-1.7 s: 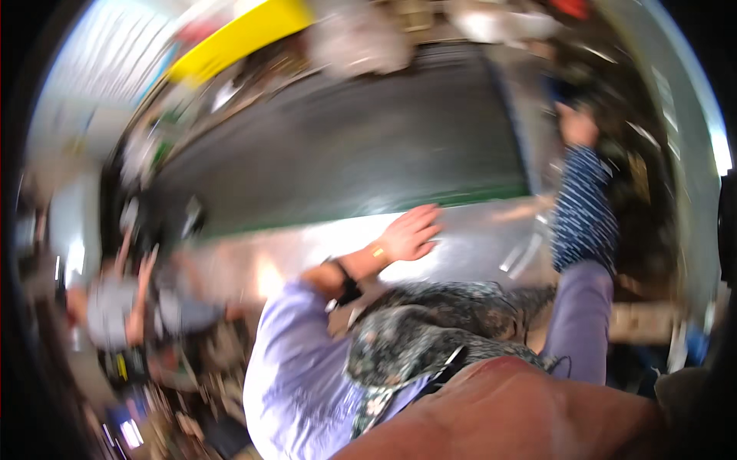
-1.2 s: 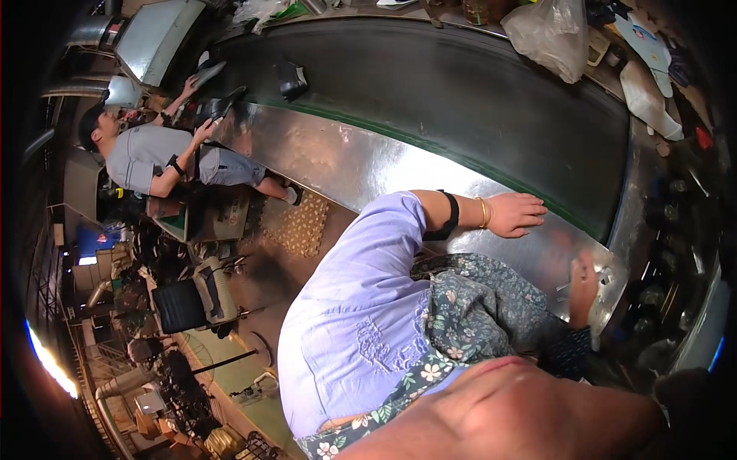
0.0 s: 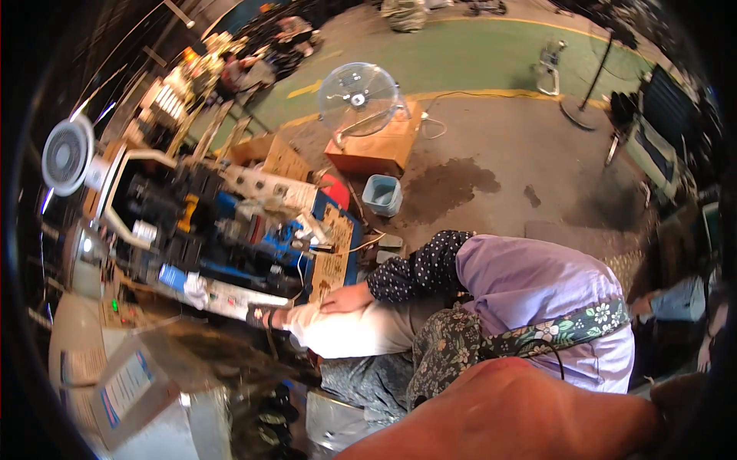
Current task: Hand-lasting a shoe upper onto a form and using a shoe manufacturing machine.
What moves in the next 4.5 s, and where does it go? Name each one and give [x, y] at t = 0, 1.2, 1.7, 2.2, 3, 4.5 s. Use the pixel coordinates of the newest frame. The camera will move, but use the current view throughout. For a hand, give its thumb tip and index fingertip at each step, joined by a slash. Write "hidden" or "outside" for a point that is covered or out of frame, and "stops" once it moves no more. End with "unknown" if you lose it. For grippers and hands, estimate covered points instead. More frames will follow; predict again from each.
left hand: [379, 426]/[366, 431] [320, 349]/[317, 344] [322, 349]/[320, 344] [400, 354]/[396, 354] [388, 339]/[388, 342] [380, 340]/[376, 341]
right hand: [322, 315]/[323, 312] [311, 332]/[308, 333] [330, 311]/[337, 309] [384, 304]/[385, 304] [378, 300]/[375, 298] [368, 300]/[366, 294]

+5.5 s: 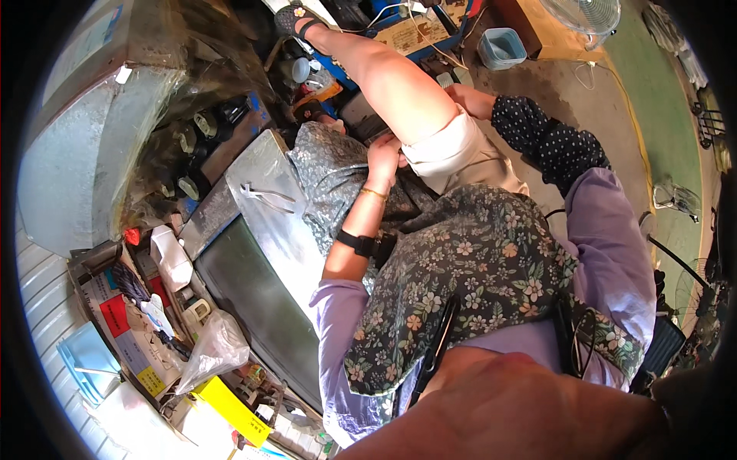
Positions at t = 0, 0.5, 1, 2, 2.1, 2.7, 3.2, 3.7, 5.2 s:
black leather shoe on a last with white insole: hidden hidden hidden hidden hidden hidden [351, 413] [353, 401] [300, 274]
left hand: [399, 138]/[407, 140] [412, 137]/[415, 138] [425, 181]/[423, 172] [415, 182]/[413, 171] [403, 184]/[400, 174] [400, 193]/[397, 182] [329, 278]/[324, 274] [357, 386]/[365, 395] [286, 310]/[274, 312]
right hand: [438, 105]/[433, 106] [445, 117]/[443, 116] [490, 142]/[486, 131] [464, 172]/[467, 169] [449, 185]/[450, 183] [435, 200]/[423, 193] [406, 217]/[406, 214] [408, 201]/[408, 197] [312, 207]/[296, 189]

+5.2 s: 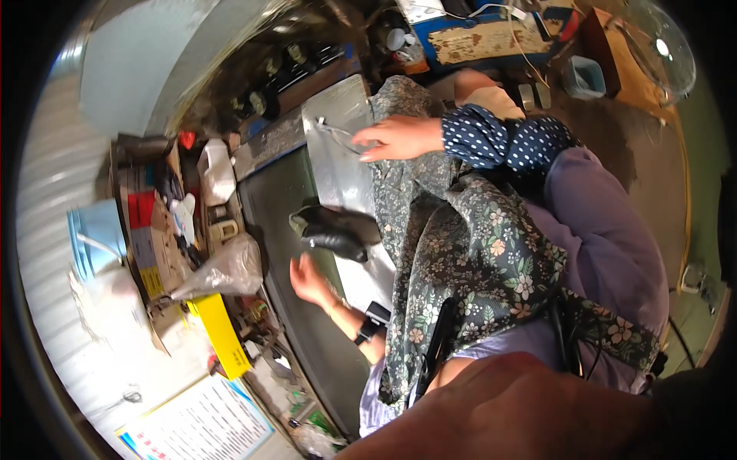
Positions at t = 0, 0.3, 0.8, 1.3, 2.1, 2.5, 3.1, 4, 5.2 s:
black leather shoe on a last with white insole: [332, 235] [319, 217] [346, 202] [414, 162] [404, 173] [403, 170] [381, 167] [393, 179] hidden
left hand: [308, 265]/[295, 263] [342, 210]/[307, 232] [311, 219]/[324, 190] [390, 155]/[355, 134] [378, 150]/[363, 141] [379, 148]/[361, 139] [358, 153]/[358, 162] [335, 151]/[354, 138] [417, 170]/[414, 161]
right hand: [361, 170]/[350, 149] [400, 187]/[390, 177] [366, 144]/[343, 116] [371, 137]/[365, 128] [398, 154]/[409, 150] [418, 143]/[426, 148] [386, 161]/[388, 137] [352, 154]/[346, 145] outside

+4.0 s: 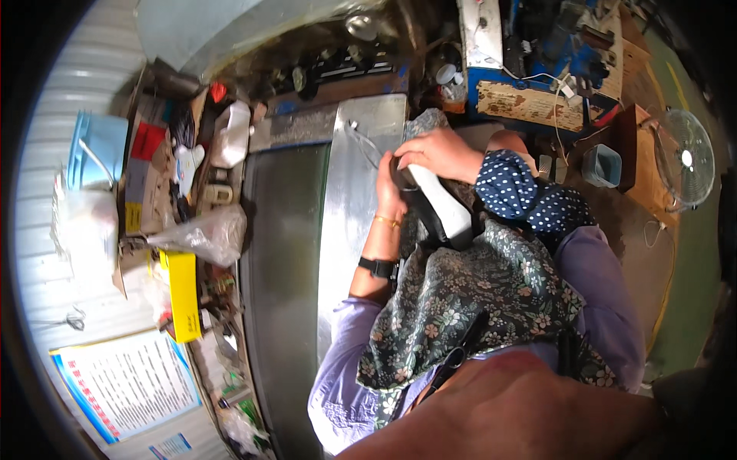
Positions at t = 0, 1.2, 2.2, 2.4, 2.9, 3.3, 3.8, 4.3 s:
black leather shoe on a last with white insole: [434, 202] outside outside hidden outside stops
left hand: [385, 152]/[405, 149] [448, 203]/[449, 193] [445, 202]/[445, 194] [476, 190]/[479, 176] [499, 197]/[497, 193] [501, 200]/[499, 196] [490, 141]/[484, 140] [499, 215]/[496, 212]
right hand: [409, 163]/[405, 152] [600, 19]/outside outside outside [529, 203]/[530, 195] [530, 178]/[532, 176] [534, 134]/[540, 133] [548, 196]/[550, 195]

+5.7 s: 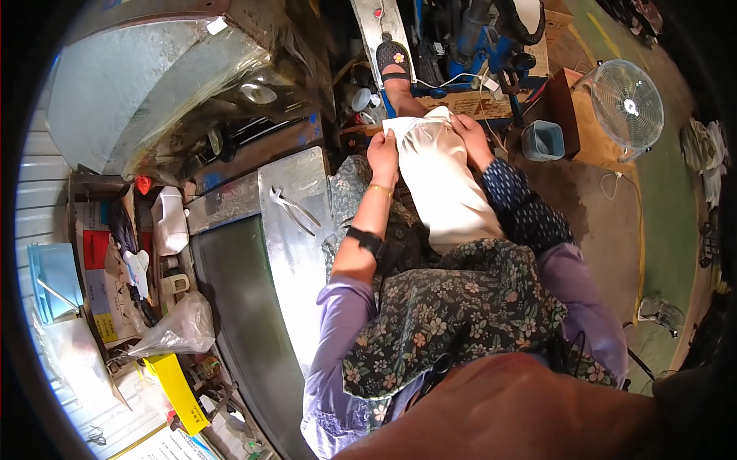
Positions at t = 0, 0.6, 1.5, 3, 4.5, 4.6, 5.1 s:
black leather shoe on a last with white insole: [524, 17] [524, 17] outside [445, 217] hidden hidden hidden
left hand: [404, 124]/[410, 128] [432, 157]/[434, 152] [408, 189]/[413, 188] [338, 216]/[322, 204] [310, 230]/[297, 221] stops
right hand: [463, 118]/[461, 121] [470, 139]/[462, 137] [521, 21]/outside [475, 176]/[450, 173] [510, 96]/[531, 89] [508, 90]/[529, 87] [510, 89]/[527, 85]

